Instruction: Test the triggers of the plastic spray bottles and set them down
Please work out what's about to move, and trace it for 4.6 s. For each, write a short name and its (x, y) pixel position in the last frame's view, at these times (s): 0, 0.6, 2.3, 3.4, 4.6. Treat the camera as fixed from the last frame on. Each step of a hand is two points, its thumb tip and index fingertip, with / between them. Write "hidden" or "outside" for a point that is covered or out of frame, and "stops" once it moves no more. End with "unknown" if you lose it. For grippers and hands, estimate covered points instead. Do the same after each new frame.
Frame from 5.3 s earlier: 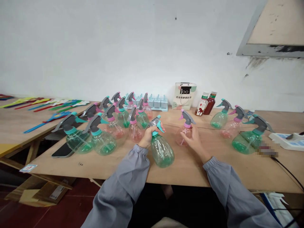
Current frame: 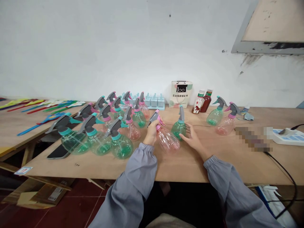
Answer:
pink spray bottle: (166, 136) (163, 135) hidden (160, 108) (160, 108)
green spray bottle: (180, 127) (180, 128) (179, 129) (163, 140) (164, 141)
pink spray bottle: (226, 122) (226, 122) (226, 122) hidden (183, 131)

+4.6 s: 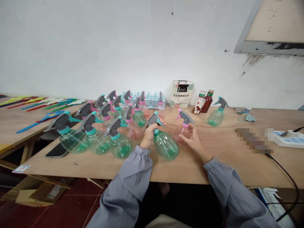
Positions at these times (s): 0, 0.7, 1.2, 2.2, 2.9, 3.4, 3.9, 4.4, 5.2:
green spray bottle: (165, 141) (164, 137) (158, 134) (161, 119) (160, 115) stops
pink spray bottle: (183, 131) (184, 131) (184, 131) (183, 131) (180, 131) (162, 139) (161, 141) (163, 139) (161, 146)
green spray bottle: (217, 115) (217, 115) (217, 115) (217, 115) (217, 115) (216, 116) (202, 122) (185, 133) (186, 133)
left hand: (161, 124)/(166, 121) (159, 123)/(161, 122) (164, 123)/(159, 116) (163, 114)/(160, 105) (185, 132)/(175, 114) (171, 128)/(173, 122) (163, 124)/(169, 117) (159, 125)/(162, 124) (161, 129)/(162, 128)
right hand: (179, 135)/(186, 124) (180, 135)/(186, 124) (180, 134)/(186, 125) (180, 134)/(186, 124) (171, 142)/(175, 130) (215, 111)/(230, 112) (197, 123)/(206, 119) (182, 137)/(187, 128) (182, 137)/(187, 127)

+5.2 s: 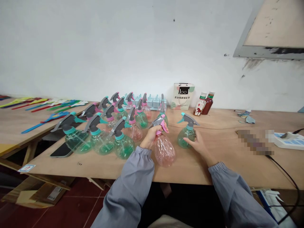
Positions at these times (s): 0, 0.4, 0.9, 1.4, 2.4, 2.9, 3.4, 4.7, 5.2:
pink spray bottle: (164, 146) (164, 142) (162, 136) (160, 131) stops
green spray bottle: (187, 134) (186, 134) (186, 133) (187, 135) (193, 142) (191, 145) (190, 145) (221, 131) (220, 126)
left hand: (163, 129)/(165, 129) (162, 127)/(162, 126) (161, 123)/(163, 121) (164, 124)/(163, 122) (164, 123)/(164, 124) stops
right hand: (183, 137)/(188, 129) (183, 137)/(188, 129) (183, 137)/(188, 129) (187, 131)/(190, 120) (196, 119)/(193, 117) (194, 124)/(192, 121) (194, 125)/(193, 122) (218, 134)/(232, 130) unknown

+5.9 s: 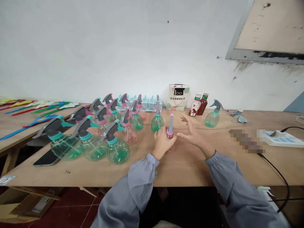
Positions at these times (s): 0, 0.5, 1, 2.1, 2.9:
green spray bottle: (157, 121) (157, 121) (160, 129) (162, 133) (162, 132)
pink spray bottle: (170, 137) (184, 140) (184, 145) (180, 144) (181, 140)
left hand: (173, 135)/(171, 131) (163, 124)/(156, 118) (165, 132)/(156, 125) (166, 138)/(161, 126) (166, 139)/(161, 127)
right hand: (177, 134)/(181, 116) (180, 123)/(179, 118) (186, 128)/(180, 122) (187, 127)/(187, 125) (190, 125)/(190, 124)

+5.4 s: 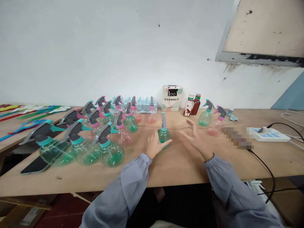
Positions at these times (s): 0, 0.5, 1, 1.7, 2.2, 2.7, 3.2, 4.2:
pink spray bottle: (152, 113) (152, 113) (152, 122) (152, 135) stops
green spray bottle: (164, 134) (176, 141) (178, 140) (174, 143) (173, 147) (172, 146) (173, 145) (233, 139)
left hand: (170, 140)/(161, 131) (161, 123)/(155, 118) unknown
right hand: (181, 132)/(187, 120) (174, 129)/(170, 124) (178, 125)/(176, 119) (176, 127)/(173, 122) (176, 130)/(173, 126) (176, 130)/(175, 127) (177, 129)/(176, 126) (235, 121)/(237, 125)

